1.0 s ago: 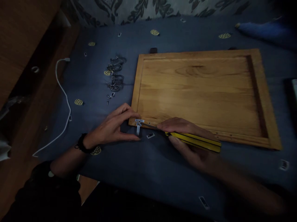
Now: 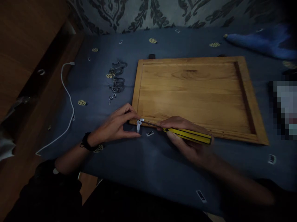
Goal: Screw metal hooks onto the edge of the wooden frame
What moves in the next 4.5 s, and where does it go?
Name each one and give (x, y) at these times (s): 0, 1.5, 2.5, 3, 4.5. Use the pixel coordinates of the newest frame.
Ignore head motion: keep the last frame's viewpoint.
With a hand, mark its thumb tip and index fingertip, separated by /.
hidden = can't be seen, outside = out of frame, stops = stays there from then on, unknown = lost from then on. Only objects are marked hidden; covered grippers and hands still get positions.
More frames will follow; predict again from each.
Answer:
yellow and black screwdriver: (179, 133) (175, 134) (173, 133) (174, 135) (178, 134)
left hand: (142, 136)/(141, 120) (107, 98)/(111, 97) (115, 100)/(116, 100) (117, 103)/(117, 106) (141, 117)/(137, 117)
right hand: (164, 131)/(158, 128) (159, 131)/(155, 131) (159, 131)/(153, 128) (160, 136)/(154, 132) (162, 132)/(156, 129)

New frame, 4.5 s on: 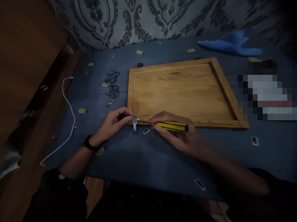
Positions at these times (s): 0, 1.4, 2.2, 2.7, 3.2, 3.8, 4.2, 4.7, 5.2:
yellow and black screwdriver: (166, 125) (166, 125) (166, 125) (166, 125) (166, 125) (165, 126) (165, 125) (168, 119) (160, 117)
left hand: (135, 116)/(133, 117) (137, 118)/(136, 118) (136, 116)/(134, 117) (135, 117)/(135, 118) (136, 118)/(136, 119) (139, 135)/(136, 118) stops
right hand: (154, 126)/(148, 124) (153, 126)/(148, 124) (154, 127)/(148, 125) (153, 126)/(148, 124) (153, 126)/(148, 124) (154, 127)/(148, 125) (153, 125)/(148, 124) (156, 118)/(151, 117) (148, 117)/(145, 118)

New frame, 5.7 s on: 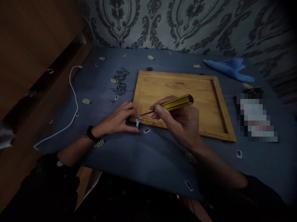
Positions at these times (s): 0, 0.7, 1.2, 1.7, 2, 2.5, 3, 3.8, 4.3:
yellow and black screwdriver: (169, 106) (169, 108) (168, 109) (164, 107) (155, 103) (155, 101) (156, 102) (165, 101) (160, 103)
right hand: (154, 106)/(153, 108) (158, 106)/(157, 108) (156, 108)/(156, 110) (156, 106)/(152, 113) (143, 106)/(146, 110) (144, 104)/(147, 107) (149, 106)/(149, 102) (153, 101)/(159, 102) (149, 104)/(155, 105)

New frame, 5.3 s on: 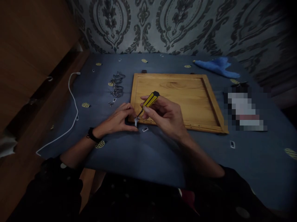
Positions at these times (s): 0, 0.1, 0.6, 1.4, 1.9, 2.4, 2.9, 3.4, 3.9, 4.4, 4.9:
yellow and black screwdriver: (148, 103) (149, 103) (154, 102) (151, 102) (153, 102) (155, 101) (154, 101) (152, 102) (151, 104) (155, 101) (153, 102)
right hand: (140, 108)/(141, 104) (140, 108)/(141, 105) (142, 104)/(151, 104) (144, 103)/(145, 104) (145, 104)/(148, 106) (147, 102)/(149, 98) (144, 105)/(147, 100) (141, 106)/(146, 103) (141, 108)/(143, 102) (148, 102)/(149, 101) (145, 103)/(147, 102)

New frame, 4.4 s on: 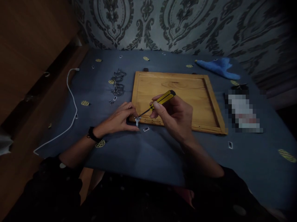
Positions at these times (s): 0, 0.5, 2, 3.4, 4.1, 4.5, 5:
yellow and black screwdriver: (159, 102) (157, 103) (153, 104) (152, 105) (164, 103) (158, 104) (153, 104)
right hand: (152, 102)/(153, 101) (149, 103)/(151, 103) (146, 109)/(147, 102) (145, 110)/(145, 104) (150, 103)/(159, 105) (145, 106)/(155, 107) (145, 109)/(146, 101)

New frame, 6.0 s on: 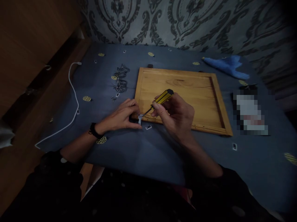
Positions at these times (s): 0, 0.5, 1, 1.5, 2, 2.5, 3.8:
yellow and black screwdriver: (160, 101) (159, 100) (159, 101) (162, 90) (160, 96) (158, 100) (156, 100)
right hand: (151, 103)/(155, 105) (151, 103)/(155, 106) (151, 103)/(156, 107) (154, 93)/(158, 97) (153, 99)/(157, 101) (149, 103)/(156, 104) (144, 104)/(152, 102)

